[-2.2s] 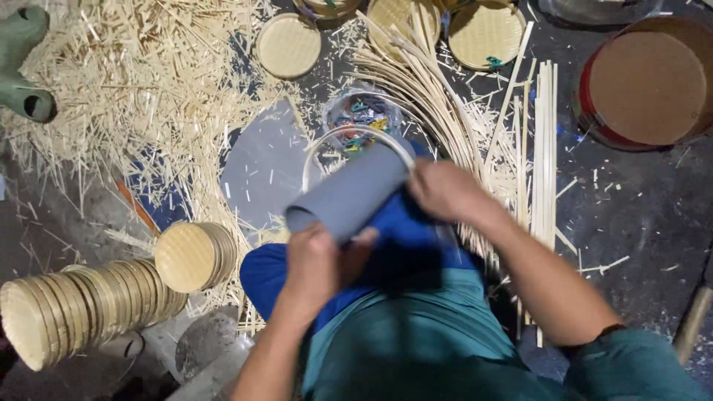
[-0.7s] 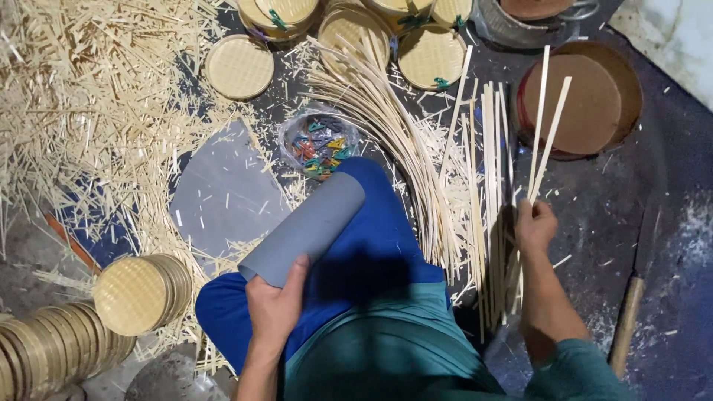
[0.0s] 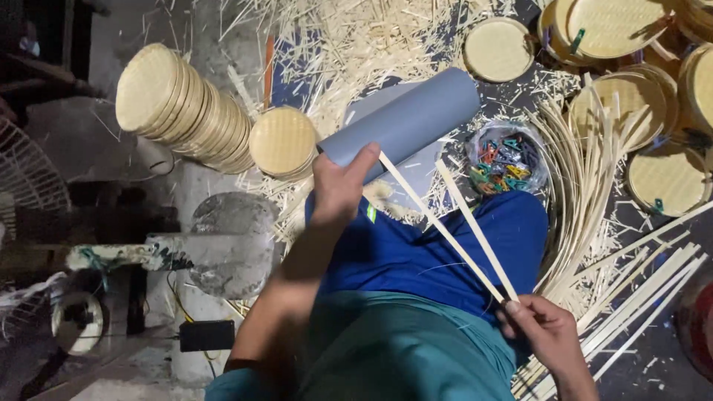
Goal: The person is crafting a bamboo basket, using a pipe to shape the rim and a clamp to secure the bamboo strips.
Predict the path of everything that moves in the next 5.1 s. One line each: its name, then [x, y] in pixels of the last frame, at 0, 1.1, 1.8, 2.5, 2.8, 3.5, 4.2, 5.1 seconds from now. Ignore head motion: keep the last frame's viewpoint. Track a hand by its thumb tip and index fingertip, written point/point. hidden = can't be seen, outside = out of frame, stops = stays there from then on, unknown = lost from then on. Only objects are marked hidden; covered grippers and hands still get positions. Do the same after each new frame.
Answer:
gray plastic pipe: [399, 125] [415, 153] [479, 146] [542, 160] [507, 247] [505, 226] [525, 255] [508, 226]
pair of thin bamboo strips: [490, 278] [462, 260] [481, 264] [483, 183] [514, 244] [499, 226] [596, 218] hidden
left hand: [374, 148]/[373, 137] [376, 171]/[382, 161] [403, 211]/[412, 165] [434, 204]/[446, 160] [485, 276]/[478, 270] [492, 233]/[488, 234] [520, 309]/[508, 280] [495, 252]/[485, 242]
right hand: [512, 306]/[502, 306] [465, 275]/[468, 253] [504, 294]/[496, 275] [520, 254]/[516, 244] [581, 243]/[569, 226] [521, 236]/[496, 218] [609, 259]/[612, 264] [597, 351]/[596, 355]

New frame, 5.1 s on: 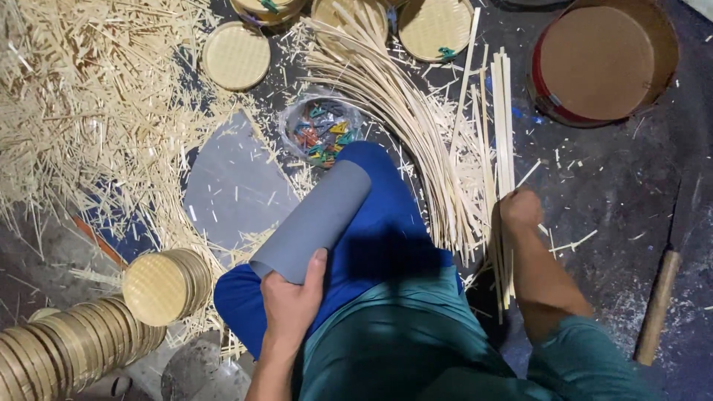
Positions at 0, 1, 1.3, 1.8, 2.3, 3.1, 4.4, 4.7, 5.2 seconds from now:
gray plastic pipe: [313, 223] [191, 224] [176, 240] [174, 248] [196, 244] [208, 237] [361, 267] [370, 223] [360, 223]
pair of thin bamboo strips: [504, 184] [356, 267] [337, 276] [353, 276] [302, 294] [306, 287] [368, 267] [367, 219] [360, 225]
left hand: [320, 253]/[313, 248] [191, 263]/[191, 251] [165, 282]/[174, 264] [160, 285]/[161, 270] [178, 283]/[192, 268] [226, 303]/[191, 280] [371, 296]/[365, 283] [379, 263]/[365, 252] [334, 252]/[342, 246]
right hand: [511, 195]/[515, 197] [413, 256]/[411, 251] [394, 257]/[393, 257] [421, 252]/[421, 251] [328, 293]/[311, 275] [338, 287]/[321, 270] [390, 268]/[385, 259] [407, 221]/[389, 226] [381, 210]/[345, 221]

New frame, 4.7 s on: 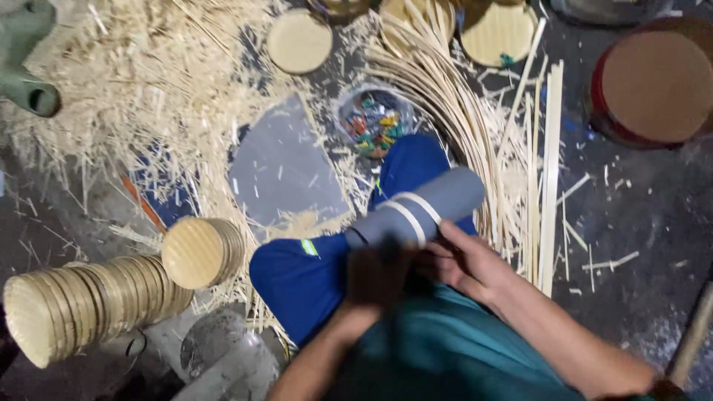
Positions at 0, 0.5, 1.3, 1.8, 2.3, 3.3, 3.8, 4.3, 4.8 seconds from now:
gray plastic pipe: [416, 213] [405, 216] [362, 223] [353, 222] [341, 224] [256, 200] [260, 205] [281, 207] [290, 202]
pair of thin bamboo strips: [412, 212] [405, 217] [491, 188] hidden hidden hidden hidden hidden hidden
pair of thin bamboo strips: hidden hidden hidden [552, 231] [573, 225] [413, 260] [399, 279] [364, 276] [367, 278]
left hand: [418, 245]/[405, 238] [381, 227]/[388, 227] [369, 242]/[361, 240] [357, 241]/[350, 240] [335, 240]/[330, 238] [243, 232]/[240, 224] [244, 234]/[243, 223] [260, 238]/[268, 230] [265, 236]/[267, 222]
right hand: [446, 222]/[428, 227] [423, 212]/[389, 216] [489, 203]/[502, 208] [545, 243]/[557, 245] [577, 234]/[578, 240] [452, 260]/[447, 258] [450, 286]/[448, 286] [390, 285]/[378, 265] [393, 288]/[379, 269]

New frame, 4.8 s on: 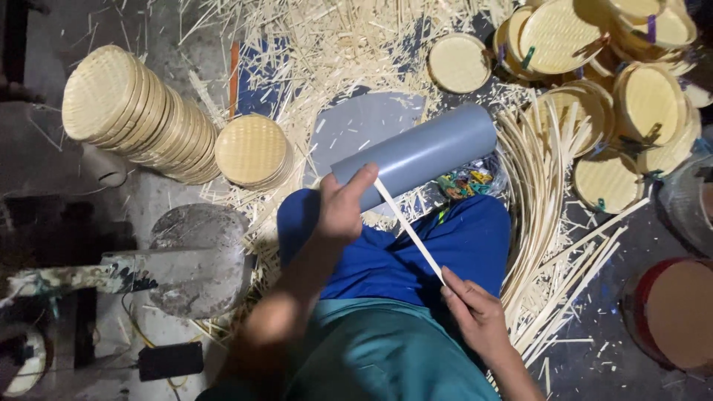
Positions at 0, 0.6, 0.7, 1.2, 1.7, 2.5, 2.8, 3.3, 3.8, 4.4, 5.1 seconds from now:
gray plastic pipe: [414, 157] [457, 159] [450, 128] [487, 227] [477, 212] [498, 236] [488, 223] [482, 214] [475, 210] [415, 151] [380, 135]
pair of thin bamboo strips: [437, 272] [495, 208] [450, 181] [500, 225] [470, 215] [567, 220] hidden hidden hidden hidden hidden
pair of thin bamboo strips: hidden hidden hidden hidden hidden hidden hidden [555, 329] [562, 332] [486, 272] [457, 252]
left hand: [371, 173]/[377, 161] [447, 185]/[417, 195] [415, 143]/[393, 155] [480, 269]/[465, 268] [474, 227]/[467, 226] [496, 281]/[485, 262] [482, 254]/[470, 248] [474, 235]/[466, 226] [465, 231]/[456, 222] [392, 162]/[389, 165] [349, 157]/[349, 149]
right hand: [445, 294]/[445, 270] [517, 260]/[507, 228] [481, 270]/[481, 242] [525, 239]/[532, 233] [486, 221]/[447, 214] [567, 237]/[566, 232] [537, 277]/[542, 286] [554, 336]/[559, 341] [554, 339]/[563, 343] [516, 313]/[513, 313] [466, 254]/[460, 255]

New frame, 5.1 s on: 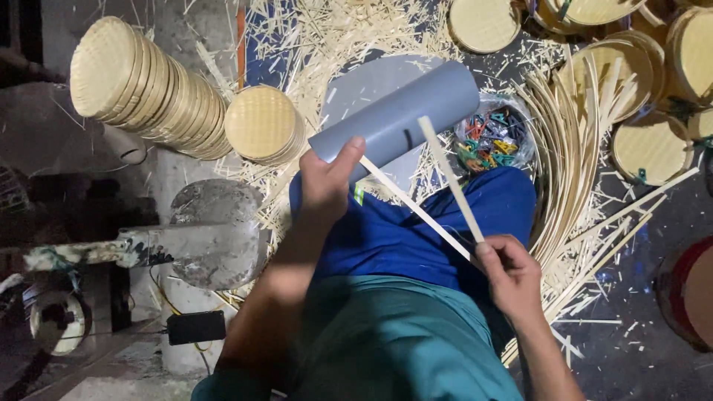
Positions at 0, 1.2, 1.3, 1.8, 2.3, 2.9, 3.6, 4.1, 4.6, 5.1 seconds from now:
gray plastic pipe: [394, 120] [421, 152] [419, 146] [552, 332] [565, 258] [497, 229] [482, 225] [498, 224] [489, 217] [484, 210]
pair of thin bamboo strips: [474, 247] [439, 245] [439, 245] [681, 188] [457, 219] [497, 231] [466, 228] [528, 182] [566, 263] hidden
left hand: [359, 144]/[361, 134] [358, 186]/[368, 159] [362, 186]/[370, 154] [502, 327]/[500, 308] [450, 231]/[461, 203] [472, 258]/[451, 255] [457, 223]/[455, 219] [488, 251]/[479, 231] [477, 237]/[464, 224] [472, 227]/[458, 215]
right hand: [483, 247]/[477, 247] [449, 261]/[445, 239] [448, 259]/[445, 238] [540, 255]/[533, 245] [534, 234]/[528, 224] [524, 257]/[517, 245] [485, 228]/[461, 220] [541, 229]/[545, 233] [573, 260]/[572, 274] [578, 313]/[583, 318]

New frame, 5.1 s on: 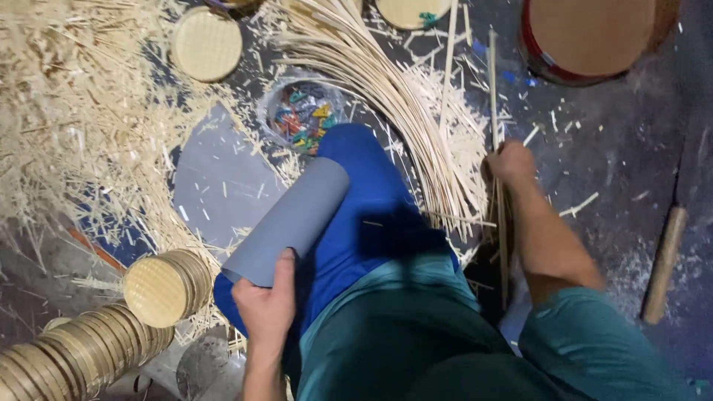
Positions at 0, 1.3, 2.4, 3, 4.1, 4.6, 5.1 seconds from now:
gray plastic pipe: [287, 225] [183, 243] [203, 242] [223, 237] [224, 232] [308, 238] [320, 235]
pair of thin bamboo strips: [497, 167] [360, 234] [329, 275] [317, 273] [217, 217] [274, 221] [327, 225]
left hand: [287, 252]/[277, 249] [182, 280]/[180, 266] [196, 280]/[203, 267] [202, 276]/[213, 261] [249, 240]/[268, 244] [346, 256]/[341, 244] [350, 258]/[351, 259]
right hand: [491, 157]/[500, 153] [381, 218]/[376, 208] [350, 267]/[340, 253] [345, 266]/[328, 249] unknown

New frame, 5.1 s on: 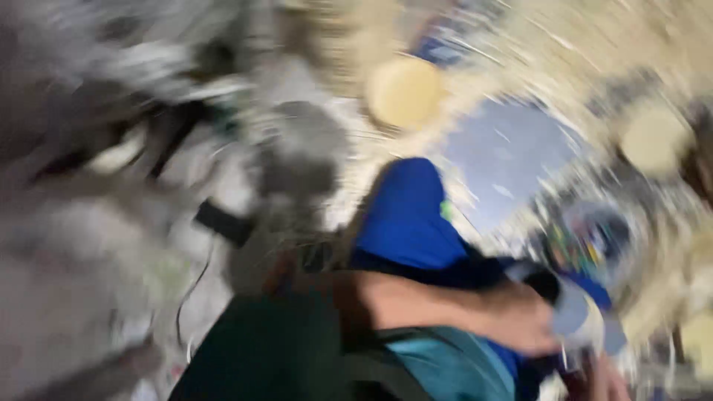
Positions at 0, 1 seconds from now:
gray plastic pipe: [568, 310] [683, 349]
pair of thin bamboo strips: [593, 323] [672, 297]
left hand: [556, 345]/[533, 335] [647, 381]/[640, 359]

